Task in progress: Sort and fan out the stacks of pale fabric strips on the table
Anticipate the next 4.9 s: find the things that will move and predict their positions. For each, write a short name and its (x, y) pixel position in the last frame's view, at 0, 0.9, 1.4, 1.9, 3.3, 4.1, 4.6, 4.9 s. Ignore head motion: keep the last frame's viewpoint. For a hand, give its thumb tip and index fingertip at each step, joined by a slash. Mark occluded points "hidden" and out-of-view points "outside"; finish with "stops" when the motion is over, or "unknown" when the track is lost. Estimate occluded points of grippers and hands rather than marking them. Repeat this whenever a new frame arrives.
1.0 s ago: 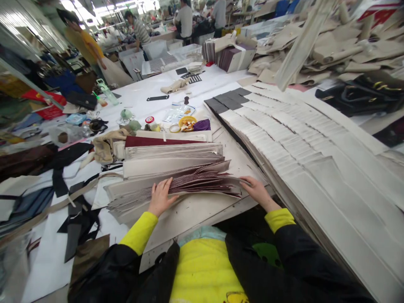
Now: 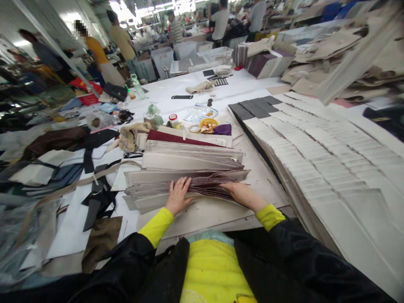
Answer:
stack of pale fabric strips with maroon backs: (193, 187) (175, 192) (187, 187) (187, 184) (180, 192) (177, 195) (177, 192) (178, 192)
left hand: (192, 196)/(190, 179) (150, 201)/(147, 187) (133, 201)/(117, 191) (143, 195)/(133, 184) (145, 208)/(141, 202) (117, 176)/(127, 176) (125, 179)/(138, 177) (131, 174)/(144, 177)
right hand: (229, 190)/(220, 187) (204, 191)/(200, 179) (241, 192)/(255, 174) (234, 188)/(245, 169) (196, 200)/(184, 189) (198, 203)/(185, 194) (196, 200)/(188, 184) (196, 197)/(190, 178)

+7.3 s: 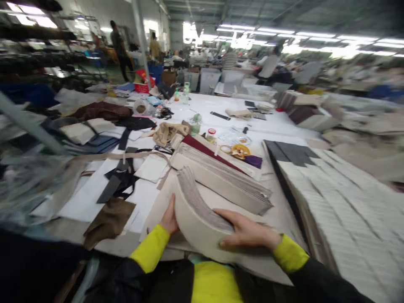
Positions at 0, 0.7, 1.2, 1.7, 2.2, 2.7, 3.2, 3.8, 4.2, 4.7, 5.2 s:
stack of pale fabric strips with maroon backs: (203, 227) (219, 214) (226, 241) (209, 216) (197, 210) (193, 208) stops
right hand: (226, 247)/(213, 210) (261, 262)/(243, 250) (280, 278)/(246, 245) (237, 227)/(234, 208) (213, 228)/(211, 204) (215, 222)/(205, 213) (218, 222)/(208, 213) (216, 225)/(208, 215) (220, 227)/(211, 216) (220, 227)/(211, 217) (216, 226)/(208, 216)

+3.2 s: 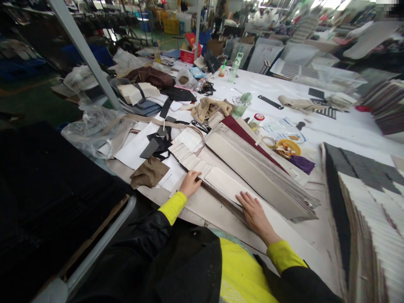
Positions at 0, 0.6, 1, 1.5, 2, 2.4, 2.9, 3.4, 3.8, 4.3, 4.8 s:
left hand: (200, 181)/(201, 174) (202, 173)/(202, 173) (205, 174)/(204, 176) (202, 172)/(198, 172) (199, 169)/(197, 171) (195, 167)/(196, 167) (206, 160)/(205, 161) (201, 163)/(201, 164) (202, 170)/(199, 172) stops
right hand: (246, 209)/(237, 197) (244, 210)/(237, 199) (247, 214)/(240, 201) (247, 214)/(240, 202) (244, 211)/(236, 199) (241, 211)/(236, 199) (238, 210)/(238, 196) (246, 209)/(237, 195) (256, 219)/(244, 205) (253, 215)/(242, 201) (252, 216)/(241, 202)

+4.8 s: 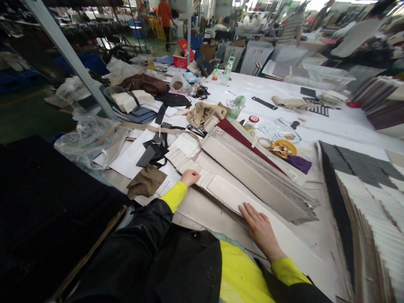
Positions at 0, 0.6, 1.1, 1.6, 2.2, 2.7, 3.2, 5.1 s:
stack of pale fabric strips with maroon backs: (222, 192) (221, 192) (221, 191) (222, 192) (221, 192) (222, 192) (215, 192) (284, 226)
fanned batch of pale fabric strips: hidden hidden hidden hidden hidden hidden (241, 203) (284, 213)
right hand: (252, 222)/(240, 208) (248, 222)/(240, 208) (249, 222)/(241, 209) (252, 225)/(244, 211) (251, 223)/(242, 210) (249, 222)/(242, 209) (248, 222)/(242, 207) (310, 244)/(308, 238)

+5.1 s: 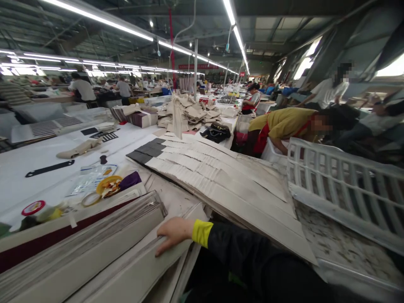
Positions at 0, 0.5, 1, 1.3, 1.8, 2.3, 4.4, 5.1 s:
fanned batch of pale fabric strips: (129, 271) (185, 237) (165, 270) (170, 268) (182, 265) (225, 160) (218, 134) (218, 133)
right hand: (158, 257)/(162, 241) (209, 238)/(209, 243) (217, 292)/outside (214, 296)/outside (229, 273)/(231, 276) (249, 178)/(245, 179) (228, 151)/(228, 152) (225, 150)/(225, 151)

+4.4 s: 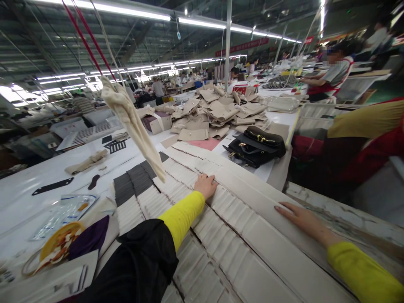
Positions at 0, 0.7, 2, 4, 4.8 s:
fanned batch of pale fabric strips: (249, 194) (248, 193) (239, 190) outside outside
left hand: (218, 183)/(214, 177) (210, 181)/(202, 177) (200, 179)/(197, 181) unknown
right hand: (278, 209)/(278, 205) (270, 205)/(270, 200) (259, 198)/(256, 191) unknown

